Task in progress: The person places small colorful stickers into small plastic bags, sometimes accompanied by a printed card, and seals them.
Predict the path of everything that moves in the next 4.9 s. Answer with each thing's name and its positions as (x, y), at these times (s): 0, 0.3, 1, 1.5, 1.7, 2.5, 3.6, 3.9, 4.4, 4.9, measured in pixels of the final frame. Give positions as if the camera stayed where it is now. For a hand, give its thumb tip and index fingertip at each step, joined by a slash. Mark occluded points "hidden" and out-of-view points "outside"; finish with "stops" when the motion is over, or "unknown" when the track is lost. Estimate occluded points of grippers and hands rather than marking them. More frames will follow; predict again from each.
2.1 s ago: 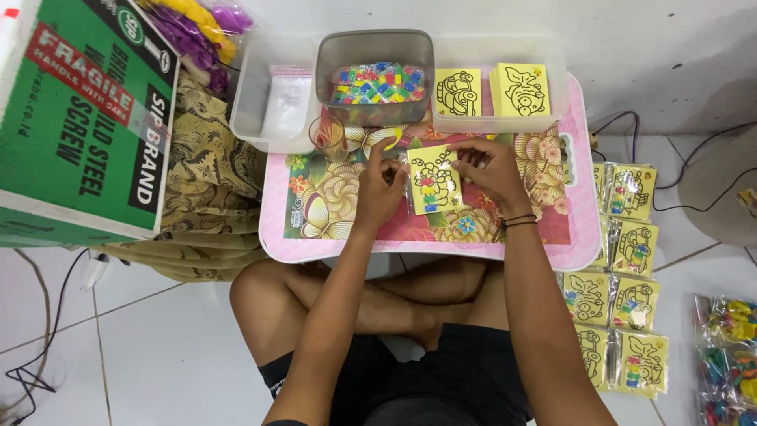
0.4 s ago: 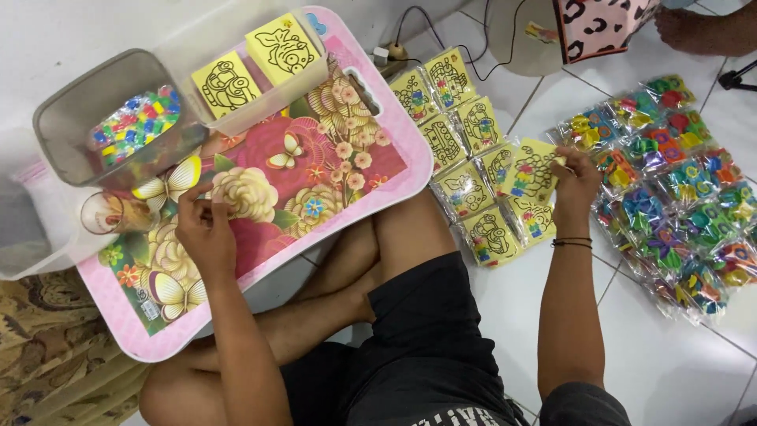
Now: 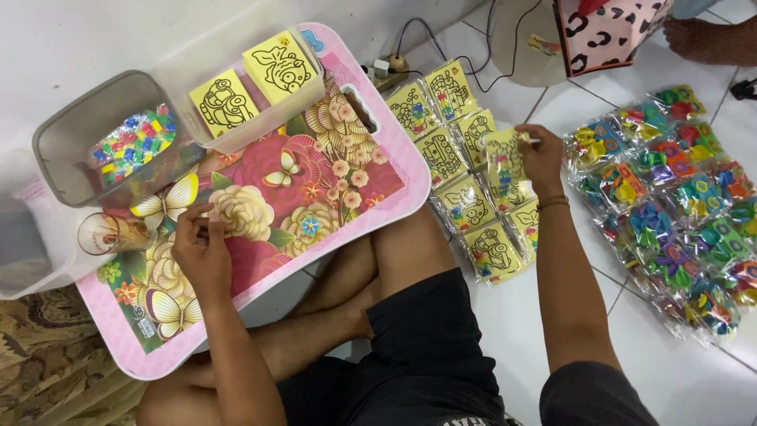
sealed packet with yellow card and colorful pieces: (507, 160) (480, 137) (475, 136) (476, 132) (483, 145) stops
clear plastic bag: hidden hidden hidden hidden hidden hidden (58, 208) outside (217, 215) (231, 222)
left hand: (214, 213)/(215, 206) (214, 213)/(220, 208) (218, 211)/(223, 207) (222, 210)/(228, 205) (227, 208)/(231, 203) (227, 221)/(227, 213) (201, 218)/(206, 229) (226, 212)/(228, 209) (167, 227)/(215, 207) (209, 216)/(215, 210)
right hand: (518, 144)/(516, 125) (497, 119)/(489, 107) (465, 145)/(462, 130) (480, 129)/(469, 112) (472, 108)/(462, 88) (98, 228)/(53, 221) (92, 224)/(86, 222) outside (258, 216)/(242, 219) (281, 227)/(248, 224)

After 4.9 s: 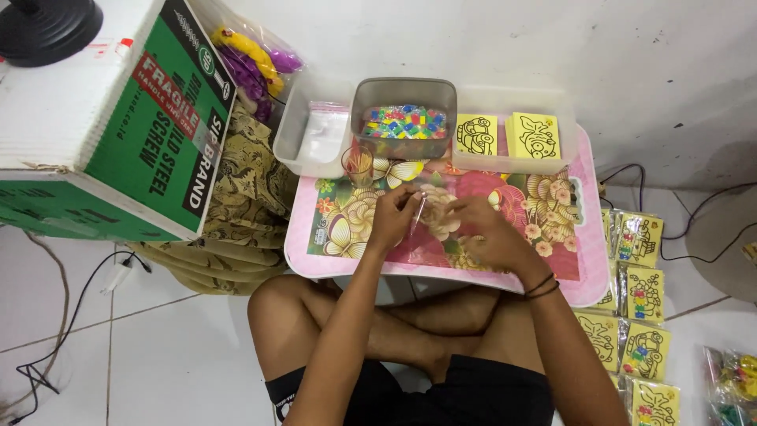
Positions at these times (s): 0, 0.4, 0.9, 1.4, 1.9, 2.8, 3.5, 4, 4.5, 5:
clear plastic bag: (433, 211) (435, 205) (437, 215) (436, 226) (435, 223) (433, 216) (434, 218) (438, 211) (437, 201) (453, 200)
right hand: (467, 238)/(449, 220) (467, 191)/(461, 168) (455, 205)/(449, 198) (454, 202)/(459, 203) (463, 198)/(461, 179) (483, 179)/(464, 183) (466, 206)/(461, 206) (461, 200)/(464, 197) (454, 203)/(456, 202) (466, 192)/(468, 193)

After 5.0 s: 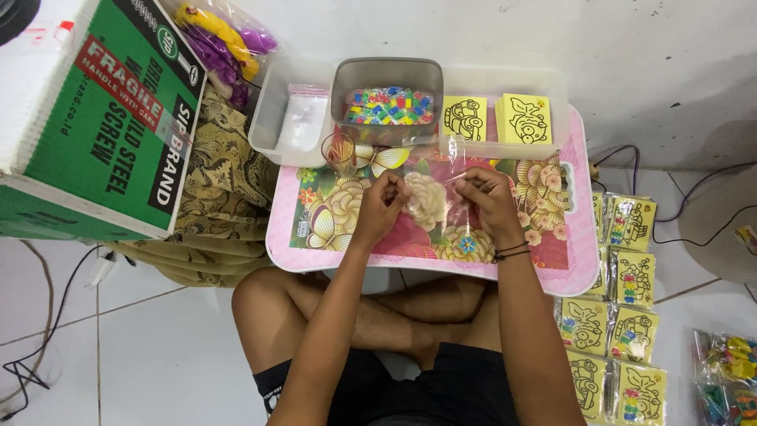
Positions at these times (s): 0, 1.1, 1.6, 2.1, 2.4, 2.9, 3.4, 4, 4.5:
clear plastic bag: (442, 189) (511, 185) (511, 186) (512, 186) (517, 189) (510, 190) (483, 204) (475, 206) (472, 208)
yellow card with car drawing: (465, 118) (465, 118) (465, 118) (466, 132) (467, 128) (485, 103) (399, 173) (405, 185) (396, 181)
left hand: (411, 189)/(405, 192) (470, 123)/(476, 124) (467, 127)/(482, 131) (471, 124)/(484, 117) (476, 109)/(485, 106) (500, 78)/(498, 64) (402, 152)/(403, 136) (406, 166)/(408, 149) (398, 157)/(400, 143)
right hand: (456, 180)/(458, 181) (541, 179)/(534, 179) (537, 177)/(530, 178) (539, 179)/(531, 182) (542, 176)/(534, 179) (524, 179)/(518, 175) (491, 192)/(484, 195) (480, 202)/(476, 204) (480, 202)/(476, 205)

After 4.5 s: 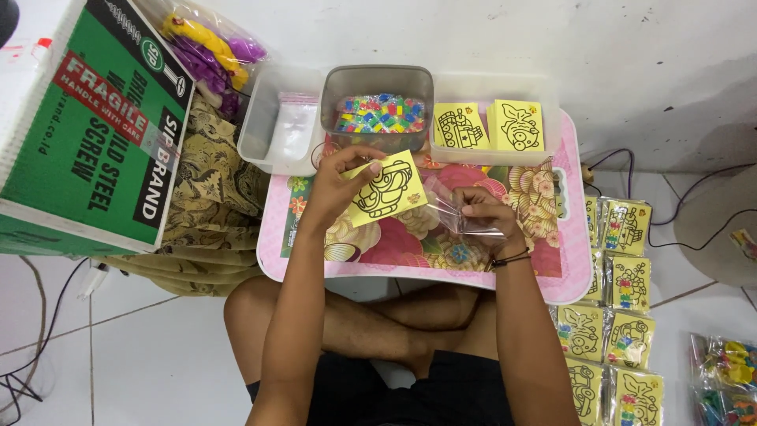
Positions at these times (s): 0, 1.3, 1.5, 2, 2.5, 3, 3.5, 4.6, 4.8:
clear plastic bag: (459, 218) (464, 242) (461, 240) (452, 237) (428, 224) (421, 224) stops
yellow card with car drawing: (384, 188) (405, 220) (415, 222) (421, 199) (428, 169) (435, 195) (423, 208) (422, 234) (422, 234)
left hand: (381, 167)/(383, 153) (413, 199)/(424, 180) (424, 202)/(435, 180) (391, 147)/(412, 138) (421, 204)/(424, 200) (420, 215)/(415, 219) (420, 211)/(414, 216) (425, 208)/(424, 208) (421, 203)/(422, 203)
right hand: (466, 212)/(462, 215) (460, 211)/(455, 213) (458, 202)/(446, 204) (451, 202)/(452, 207) (445, 197)/(449, 185) (458, 185)/(458, 153) (454, 184)/(442, 164) (452, 189)/(435, 196) (452, 189)/(437, 199)

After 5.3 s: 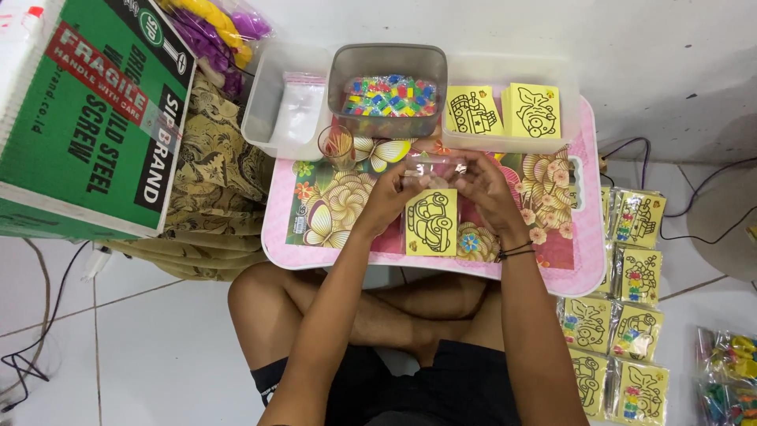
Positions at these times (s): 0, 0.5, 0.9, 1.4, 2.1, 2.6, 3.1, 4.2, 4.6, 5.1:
clear plastic bag: (432, 208) (439, 181) (438, 182) (447, 172) (443, 175) (443, 177) (443, 176) (440, 198) stops
yellow card with car drawing: (432, 221) (434, 191) (434, 191) (447, 180) (446, 187) (447, 189) (446, 188) (446, 206) stops
left hand: (425, 181)/(425, 170) (416, 173)/(420, 168) (413, 172)/(413, 171) (423, 183)/(413, 176) (325, 133)/(329, 134) (340, 149)/(337, 146) (340, 145)/(339, 146) (390, 121)/(384, 128) (416, 144)/(415, 147) (440, 171)/(443, 163)
right hand: (453, 186)/(452, 156) (466, 172)/(479, 138) (459, 178)/(467, 142) (458, 177)/(473, 135) (464, 184)/(468, 144) (464, 180)/(468, 147) (464, 180)/(468, 148) (459, 194)/(456, 160) stops

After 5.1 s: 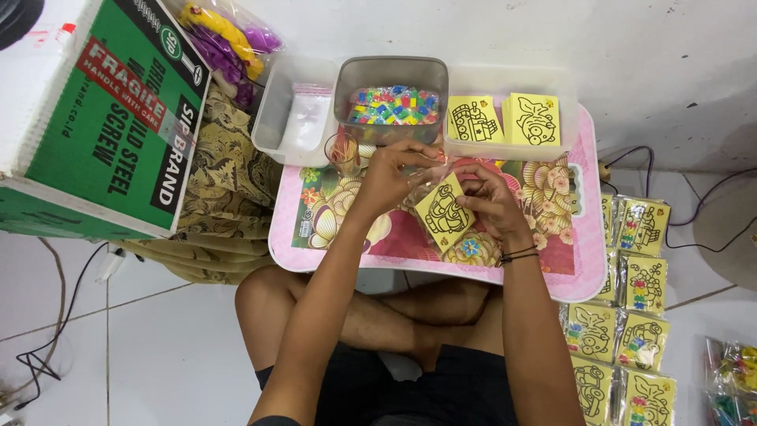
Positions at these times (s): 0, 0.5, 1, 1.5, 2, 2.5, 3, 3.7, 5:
clear plastic bag: (441, 205) (444, 204) (446, 203) (447, 201) (447, 201) (447, 202) (449, 201) (443, 186) (447, 196)
yellow card with car drawing: (446, 212) (447, 212) (450, 211) (450, 208) (450, 208) (450, 209) (451, 210) (439, 198) (444, 205)
left hand: (438, 173)/(440, 165) (437, 185)/(434, 179) (432, 169)/(429, 174) (410, 149)/(417, 181) (420, 154)/(433, 172) (425, 150)/(440, 168) (446, 186)/(439, 181) (423, 185)/(411, 151) (403, 179)/(409, 172)
right hand: (457, 201)/(454, 168) (457, 200)/(453, 167) (459, 195)/(453, 167) (460, 192)/(458, 165) (460, 190)/(458, 166) (460, 190)/(457, 167) (463, 187)/(458, 170) (460, 183)/(460, 167) (468, 177)/(467, 173)

